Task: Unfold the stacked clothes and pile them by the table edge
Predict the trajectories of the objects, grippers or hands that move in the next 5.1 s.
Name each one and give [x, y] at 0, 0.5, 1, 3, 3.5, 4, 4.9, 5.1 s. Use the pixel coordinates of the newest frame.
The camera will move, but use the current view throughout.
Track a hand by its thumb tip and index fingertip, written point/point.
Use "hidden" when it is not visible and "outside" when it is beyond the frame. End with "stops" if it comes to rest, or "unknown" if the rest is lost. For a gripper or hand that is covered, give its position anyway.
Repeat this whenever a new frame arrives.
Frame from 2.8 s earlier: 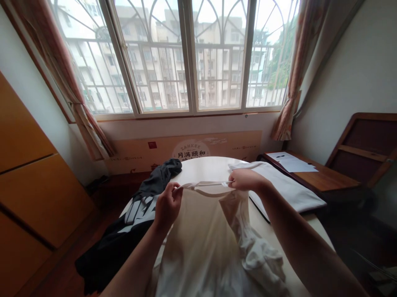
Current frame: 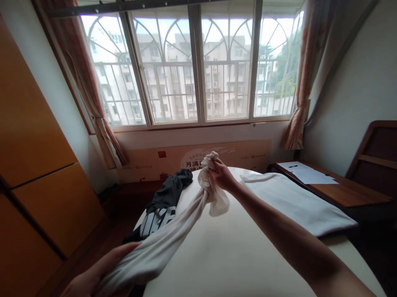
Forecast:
cream white T-shirt: [174, 233] [153, 214] [155, 210] [151, 229] stops
white T-shirt: [298, 204] [298, 204] [298, 204] [228, 260] [239, 262] [238, 279] [228, 250] [230, 247]

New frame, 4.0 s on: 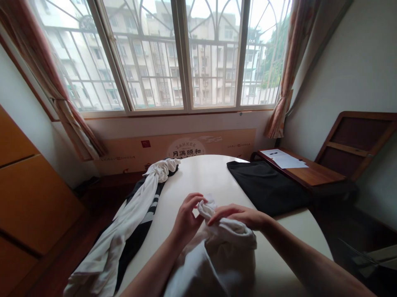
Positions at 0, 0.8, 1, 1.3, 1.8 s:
white T-shirt: [216, 256] [210, 232] [212, 230] [213, 238] [208, 252]
left hand: [205, 210]/[207, 202] [179, 189]/[181, 190] [181, 192]/[178, 192] [184, 213]/[187, 217] [187, 201]/[185, 215]
right hand: [224, 221]/[212, 226] [248, 179]/[241, 173] [244, 180]/[242, 180] [243, 182]/[245, 180] [234, 186]/[242, 190]

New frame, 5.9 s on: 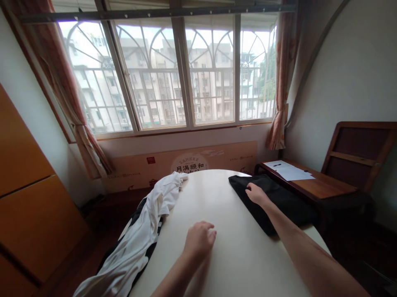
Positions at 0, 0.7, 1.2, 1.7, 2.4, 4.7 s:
plain black T-shirt: [276, 201] [196, 257] [227, 255] [228, 232] [220, 226] [212, 261]
right hand: [247, 187]/[246, 188] [226, 234]/[213, 224] [233, 199]/[237, 183] [239, 199]/[235, 188] [229, 207]/[235, 207] [223, 243]/[222, 237]

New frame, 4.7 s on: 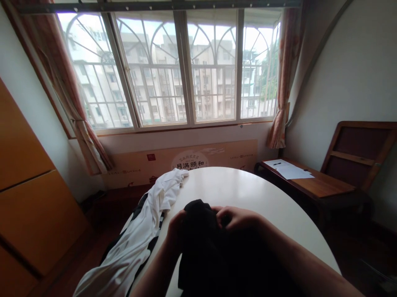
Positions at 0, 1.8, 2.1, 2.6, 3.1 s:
plain black T-shirt: [214, 256] hidden [234, 244] [131, 202] [136, 221]

